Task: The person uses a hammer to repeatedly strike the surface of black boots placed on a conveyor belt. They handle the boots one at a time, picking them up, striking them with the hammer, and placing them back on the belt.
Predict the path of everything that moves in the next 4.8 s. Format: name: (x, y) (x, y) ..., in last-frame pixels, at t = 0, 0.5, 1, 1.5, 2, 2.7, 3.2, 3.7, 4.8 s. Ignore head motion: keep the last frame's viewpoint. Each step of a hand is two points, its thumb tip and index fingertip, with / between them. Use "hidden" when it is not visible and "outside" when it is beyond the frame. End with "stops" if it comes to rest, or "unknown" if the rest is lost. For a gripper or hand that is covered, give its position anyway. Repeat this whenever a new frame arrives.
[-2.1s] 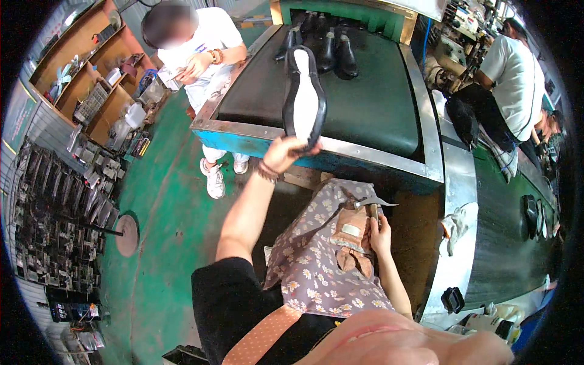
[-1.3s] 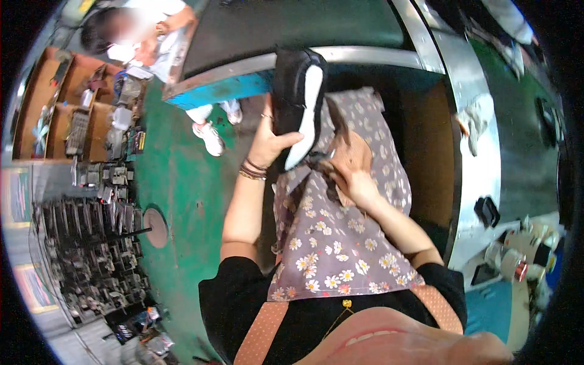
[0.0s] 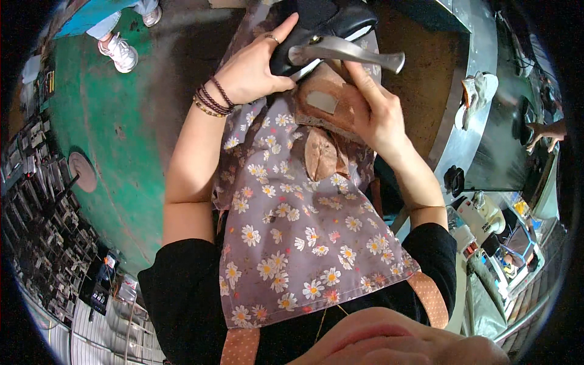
metal hammer with wooden handle: (342, 55) (384, 49) (307, 63) (382, 30) (346, 28) (328, 41) (320, 55) (345, 62) (377, 66)
black ankle boot on a last: (321, 27) (303, 38) (313, 29) (310, 42) (334, 16) (333, 20) (334, 23) (330, 23) (325, 16)
left hand: (288, 78)/(297, 17) (282, 88)/(295, 23) (278, 93)/(281, 25) (286, 94)/(287, 24) (314, 75)/(282, 13) (306, 87)/(283, 17) (304, 86)/(285, 15) (295, 89)/(286, 15) (284, 48)/(279, 9)
right hand: (352, 90)/(350, 57) (351, 102)/(351, 70) (336, 93)/(315, 71) (378, 70)/(379, 38) (369, 60)/(360, 33) (357, 86)/(340, 45) (345, 102)/(335, 61) (354, 99)/(353, 68) (370, 95)/(378, 80)

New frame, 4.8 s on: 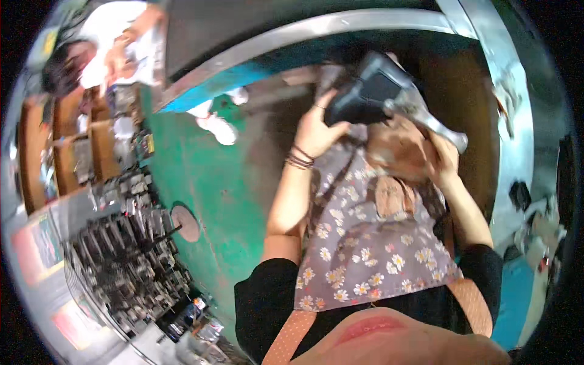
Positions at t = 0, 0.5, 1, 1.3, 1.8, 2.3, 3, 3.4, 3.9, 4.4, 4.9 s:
metal hammer with wooden handle: (422, 119) (407, 114) (389, 110) (389, 108) (396, 103) (403, 97) (338, 92) (326, 109) (389, 81) (370, 107) (421, 123)
black ankle boot on a last: (368, 89) (365, 97) (362, 110) (360, 112) (357, 109) (358, 107) (341, 119) (353, 104) (355, 110) (371, 96) (338, 120)
left hand: (347, 127)/(333, 93) (344, 136)/(330, 100) (344, 132)/(333, 98) (341, 132)/(332, 98) (341, 134)/(331, 103) (340, 131)/(331, 94) (341, 132)/(330, 104) (343, 132)/(336, 107) (343, 135)/(329, 102) (346, 131)/(329, 97) (319, 160)/(314, 145)
right hand: (424, 146)/(425, 131) (432, 104)/(443, 70) (400, 128)/(389, 113) (403, 128)/(390, 106) (403, 98)/(386, 61) (413, 115)/(405, 95) (390, 135)/(356, 88) (378, 140)/(342, 110) (391, 112)/(385, 88) (390, 132)/(378, 109) (418, 147)/(424, 128)

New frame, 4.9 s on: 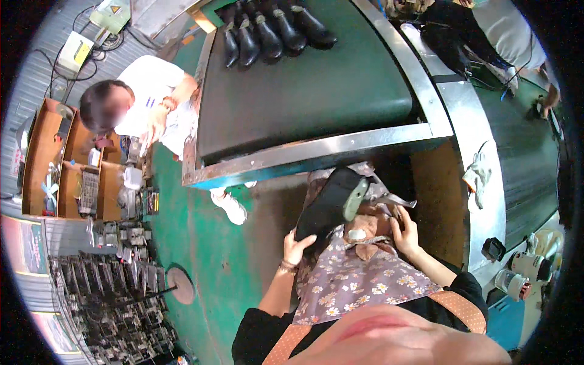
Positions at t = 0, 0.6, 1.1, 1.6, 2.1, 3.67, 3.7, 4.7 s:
metal hammer with wooden handle: (392, 203) (443, 185) (486, 166) stops
black ankle boot on a last: (330, 205) (272, 150) (317, 76) (342, 66) (336, 61) (317, 22) (319, 22) hidden
left hand: (315, 236)/(311, 224) (277, 193)/(290, 181) (326, 95)/(335, 94) (366, 97)/(368, 109) (359, 87)/(356, 104) (357, 89)/(345, 104) (357, 90)/(344, 105) (361, 100)/(355, 107)
right hand: (393, 221)/(397, 205) (496, 177)/(501, 158) (425, 139)/(424, 125) (377, 88)/(361, 116) (373, 93)/(369, 94) (346, 27)/(351, 33) (345, 32)/(349, 41) (303, 21)/(312, 21)

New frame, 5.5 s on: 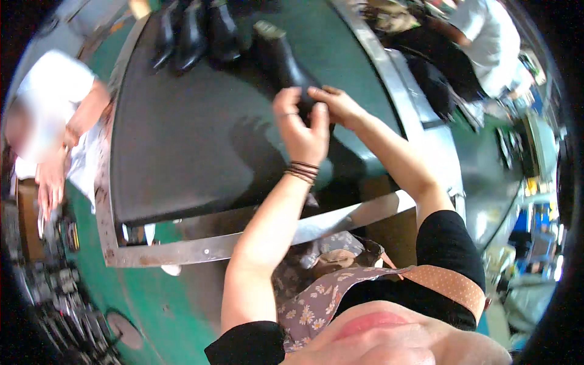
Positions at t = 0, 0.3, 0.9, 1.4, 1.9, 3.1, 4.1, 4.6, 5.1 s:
metal hammer with wooden handle: hidden (453, 205) (453, 205) (453, 205) (436, 176) (351, 281) (342, 299) (354, 315) (354, 276)
black ankle boot on a last: (285, 68) (384, 151) (364, 198) (312, 252) (311, 254) (327, 256) (330, 264) (330, 263) (324, 263)
left hand: (320, 102)/(300, 91) (332, 117)/(322, 108) (317, 154)/(328, 144) (304, 240)/(305, 222) (298, 260)/(284, 249) (315, 285)/(297, 254) (315, 288)/(305, 254) (317, 295)/(309, 259) (313, 295)/(309, 259)
right hand: (310, 88)/(310, 94) (379, 160)/(381, 158) (350, 244)/(357, 213) (420, 221)/(421, 213) (434, 189)/(441, 181) (368, 282)/(359, 271) (366, 293)/(351, 290) (366, 303)/(354, 305) (371, 281)/(363, 273)

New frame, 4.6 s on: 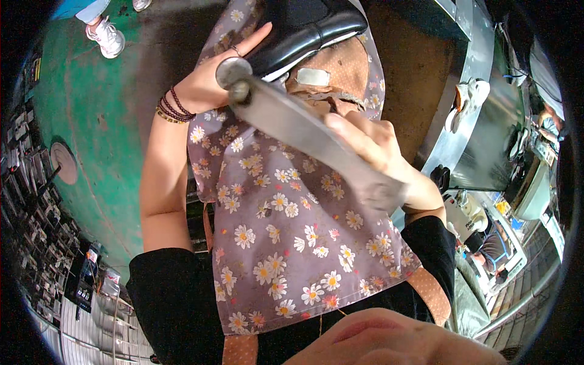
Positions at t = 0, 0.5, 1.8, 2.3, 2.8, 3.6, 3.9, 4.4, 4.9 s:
metal hammer with wooden handle: (306, 132) (337, 65) (379, 29) (437, 60) (430, 63) (458, 73) (295, 29) (316, 24) (361, 36)
black ankle boot on a last: (301, 32) (290, 32) (269, 31) (266, 28) (259, 27) (306, 37) (314, 38) (308, 47) (299, 45)
left hand: (254, 95)/(269, 32) (249, 96)/(268, 27) (237, 82)/(219, 46) (229, 76)/(209, 49) (223, 71)/(204, 47) (252, 62)/(249, 20) (249, 70)/(242, 33) (256, 65)/(252, 33) (258, 59)/(258, 18)
right hand: (331, 144)/(313, 114) (352, 116)/(349, 84) (374, 79)/(382, 49) (400, 87)/(421, 60) (376, 82)/(394, 56) (446, 90)/(456, 52) (338, 86)/(318, 48) (337, 89)/(322, 43) (375, 90)/(372, 52)

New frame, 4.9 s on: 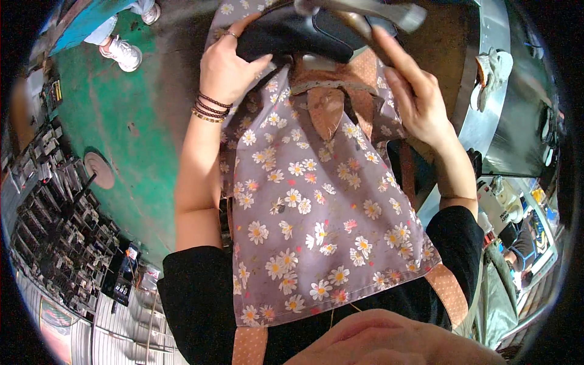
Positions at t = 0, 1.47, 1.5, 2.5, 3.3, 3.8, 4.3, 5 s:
metal hammer with wooden handle: (356, 16) (448, 35) (460, 38) (443, 42) (413, 21) (344, 40) (350, 65) (353, 39)
black ankle boot on a last: (306, 35) (310, 25) (308, 25) (297, 18) (257, 9) hidden hidden hidden
left hand: (268, 54)/(258, 15) (258, 50)/(249, 11) (256, 51)/(247, 11) (245, 52)/(237, 16) (230, 61)/(238, 38) unknown
right hand: (387, 72)/(376, 32) (414, 80)/(423, 46) (421, 79)/(433, 45) (443, 63)/(458, 34) (398, 64)/(415, 39) (348, 86)/(353, 62) (348, 113)/(350, 94) (341, 82)/(342, 68)

